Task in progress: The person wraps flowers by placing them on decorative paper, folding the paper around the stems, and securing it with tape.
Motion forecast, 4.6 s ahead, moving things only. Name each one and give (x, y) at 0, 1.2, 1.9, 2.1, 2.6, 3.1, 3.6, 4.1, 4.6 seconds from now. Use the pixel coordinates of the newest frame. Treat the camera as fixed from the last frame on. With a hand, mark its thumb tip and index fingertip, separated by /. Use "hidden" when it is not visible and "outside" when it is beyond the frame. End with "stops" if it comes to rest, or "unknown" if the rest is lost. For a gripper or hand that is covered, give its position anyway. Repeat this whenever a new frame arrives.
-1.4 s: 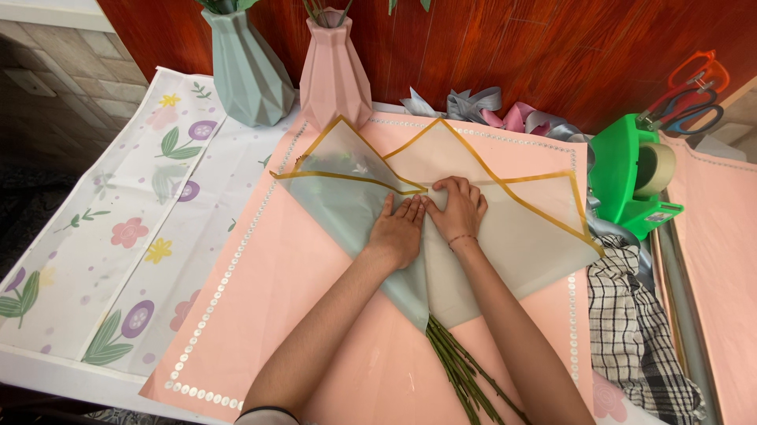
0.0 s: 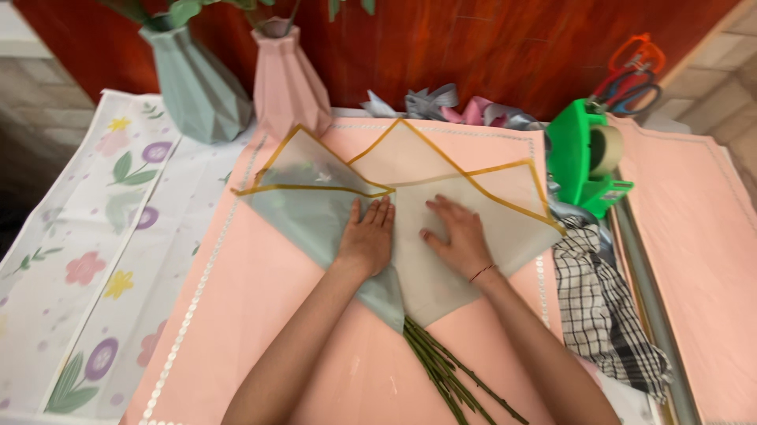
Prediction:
piece of clear tape: hidden hidden (618, 183) (615, 187) (609, 194) (605, 196) (656, 158) (403, 248) (397, 249)
right hand: (424, 233)/(427, 203) (611, 169)/(613, 170) (631, 187)/(633, 182) (627, 196)/(628, 192) (616, 192)/(616, 196) (615, 195)/(617, 194) (655, 156)/(669, 153) (404, 250)/(405, 244) (398, 249)/(398, 247)

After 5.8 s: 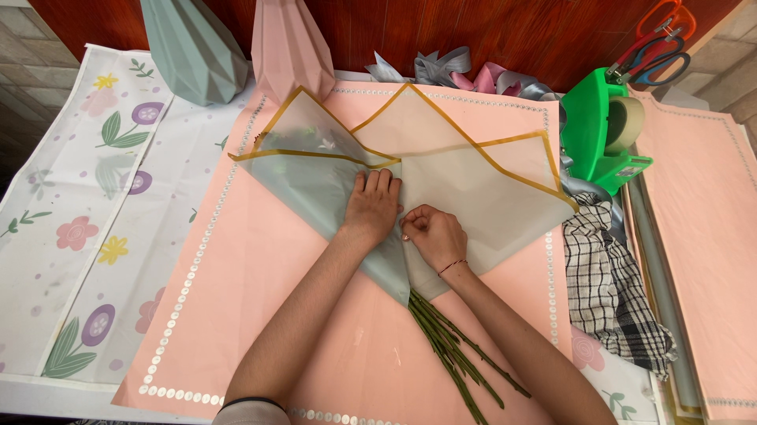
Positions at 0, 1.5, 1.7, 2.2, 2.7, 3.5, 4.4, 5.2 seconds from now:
piece of clear tape: hidden hidden hidden hidden hidden (634, 149) (636, 170) (698, 148)
right hand: (407, 226)/(405, 225) (395, 235)/(415, 220) (395, 237)/(413, 216) (404, 232)/(417, 211) (615, 150)/(625, 146) (638, 144)/(635, 150) (646, 172)/(644, 175) (704, 145)/(707, 151)

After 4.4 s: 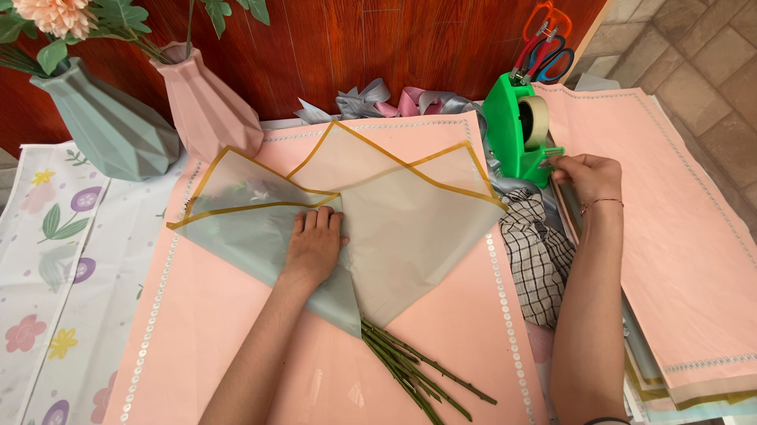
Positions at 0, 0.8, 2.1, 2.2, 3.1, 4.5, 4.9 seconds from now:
piece of clear tape: (546, 161) (586, 133) (340, 204) (338, 207) (334, 209) (338, 209) (338, 215)
left hand: (344, 237)/(337, 219) (340, 235)/(338, 215) (324, 232)/(329, 219) stops
right hand: (555, 161)/(554, 164) (590, 130)/(594, 134) (340, 198)/(343, 195) (338, 200)/(341, 198) (336, 204)/(336, 201) (343, 207)/(352, 198) (347, 221)/(352, 208)

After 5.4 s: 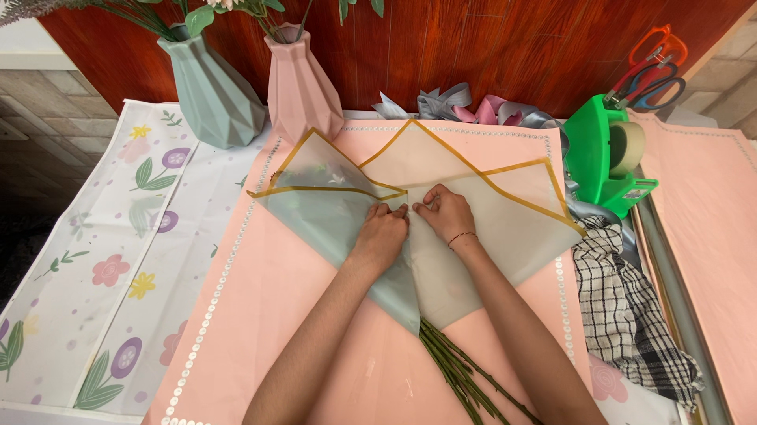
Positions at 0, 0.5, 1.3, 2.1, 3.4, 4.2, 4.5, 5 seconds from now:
translucent gold-edged wrapping paper: (414, 226) (413, 225) (412, 227) (380, 223) (308, 270) (317, 264) (323, 261) (296, 248)
bunch of green-stemmed flowers: (448, 358) (448, 358) (448, 358) (463, 395) (474, 415) (443, 330) (523, 385) (471, 373)
left hand: (403, 230)/(404, 220) (400, 229)/(395, 227) (419, 282)/(401, 272) (427, 361)/(422, 350) (256, 364)/(236, 320) (262, 362)/(271, 331) (265, 356)/(280, 330) (231, 319)/(250, 301)
right hand: (419, 207)/(428, 205) (423, 203)/(428, 208) (501, 307)/(542, 289) (424, 298)/(438, 325) (407, 334)/(372, 289) (441, 342)/(445, 306) (455, 335)/(440, 303) (450, 352)/(427, 318)

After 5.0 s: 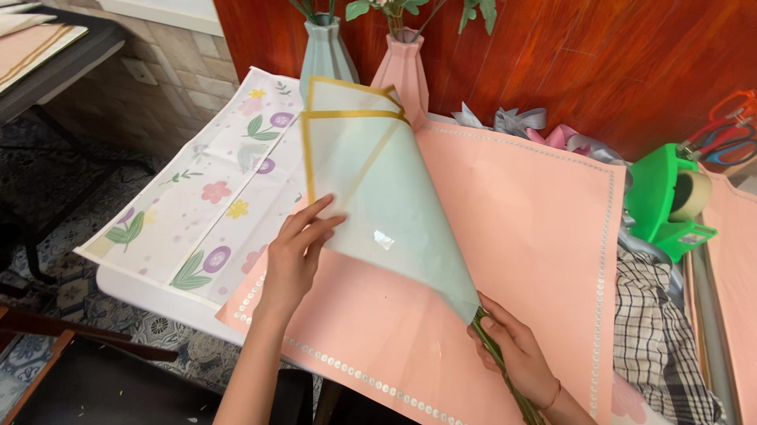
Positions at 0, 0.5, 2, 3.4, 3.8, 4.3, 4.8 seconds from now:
translucent gold-edged wrapping paper: (381, 195) (404, 210) (400, 195) (408, 194) (406, 196) (406, 202) (401, 197)
bunch of green-stemmed flowers: (497, 352) (513, 340) (494, 374) (505, 372) (505, 371) (507, 352) (508, 333)
left hand: (322, 232)/(343, 220) (354, 220)/(371, 210) (365, 213)/(357, 212) (373, 212)/(363, 203) (374, 221)/(358, 200) (375, 236)/(360, 213) (372, 237)/(360, 202)
right hand: (486, 320)/(469, 290) (495, 306)/(472, 293) (435, 285)/(423, 253) (447, 286)/(435, 253) (448, 286)/(430, 255) (471, 291)/(442, 265) (412, 283)/(400, 249)

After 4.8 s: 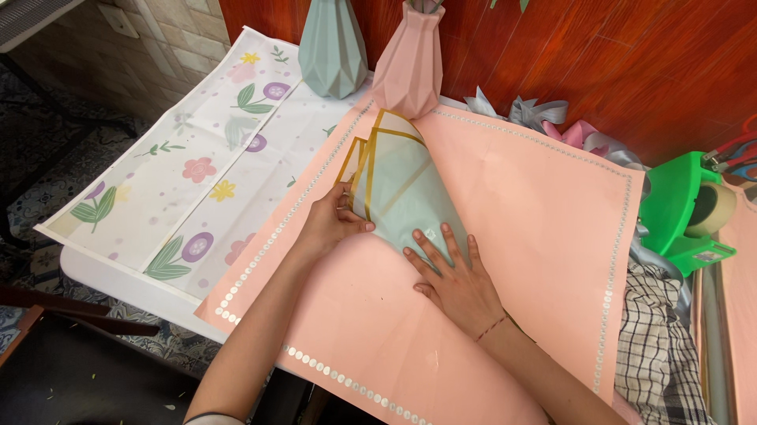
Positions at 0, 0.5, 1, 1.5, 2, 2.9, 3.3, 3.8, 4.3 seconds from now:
translucent gold-edged wrapping paper: (408, 192) (409, 194) (413, 187) (415, 210) (418, 208) (418, 205) (421, 207) (418, 209) (411, 197)
bunch of green-stemmed flowers: (513, 347) (513, 327) (533, 345) (553, 363) stops
piece of clear tape: hidden hidden hidden hidden (718, 234) (714, 254) (713, 268) (522, 266) (442, 268)
right hand: (414, 287)/(404, 250) (383, 265)/(377, 231) (396, 259)/(393, 228) (744, 212)/(742, 217) (716, 228)/(721, 238) (719, 251)/(725, 254) (719, 272)/(724, 277) (533, 268)/(521, 259) (447, 271)/(446, 273)

